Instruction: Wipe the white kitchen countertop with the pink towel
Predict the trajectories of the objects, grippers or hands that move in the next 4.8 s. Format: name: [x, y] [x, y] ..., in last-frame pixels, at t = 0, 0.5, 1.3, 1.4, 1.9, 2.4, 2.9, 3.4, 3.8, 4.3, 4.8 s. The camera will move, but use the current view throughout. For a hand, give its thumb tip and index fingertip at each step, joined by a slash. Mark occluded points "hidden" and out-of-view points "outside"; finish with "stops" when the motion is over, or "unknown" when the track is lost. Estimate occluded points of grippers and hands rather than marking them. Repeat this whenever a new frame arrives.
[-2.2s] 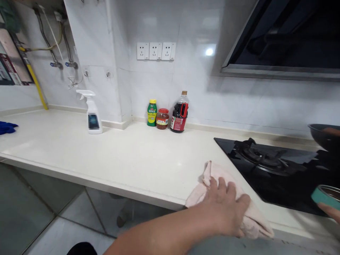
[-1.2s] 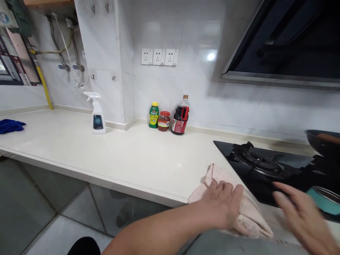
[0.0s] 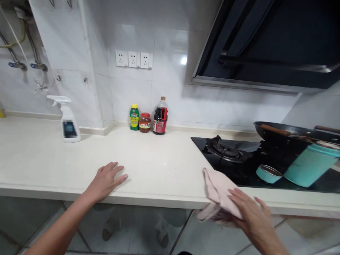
pink towel: [220, 197] [216, 197] [248, 196] [242, 192] [256, 187] [227, 171] [202, 177] [276, 213] [204, 189] [205, 174] [172, 145]
left hand: [124, 176]/[123, 169] [125, 176]/[124, 169] [125, 176]/[122, 169] [125, 176]/[123, 169] [124, 176]/[123, 169] [124, 177]/[123, 169] [124, 175]/[123, 168] [124, 176]/[123, 169] [124, 176]/[123, 169] [117, 181]/[119, 173] [60, 173]/[60, 169]
right hand: [233, 211]/[226, 198] [234, 211]/[223, 198] [246, 204]/[243, 195] [241, 199]/[240, 186] [256, 184]/[252, 172] [221, 165]/[223, 160] [210, 187]/[199, 173] [279, 210]/[271, 195] [203, 181]/[207, 175] [206, 177]/[203, 168] [169, 145]/[170, 141]

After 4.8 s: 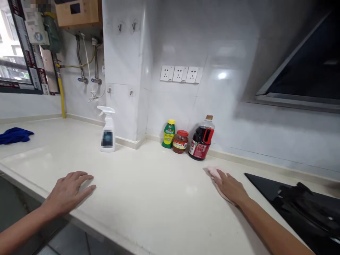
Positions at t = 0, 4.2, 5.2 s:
pink towel: [219, 178] outside outside
left hand: [92, 186]/[93, 179] [93, 178]/[91, 170] [92, 179]/[90, 173]
right hand: [215, 177]/[216, 171] outside outside/[251, 254]

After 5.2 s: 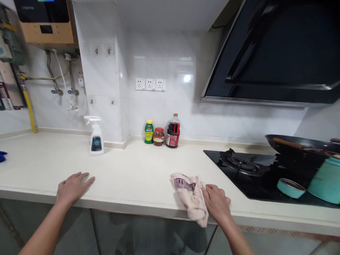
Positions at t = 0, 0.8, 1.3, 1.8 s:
pink towel: [191, 196] [163, 202] [227, 210] [258, 210]
right hand: [204, 188]/[201, 189] [164, 227]/[151, 206] [237, 222]/[233, 206] [255, 208]/[261, 203]

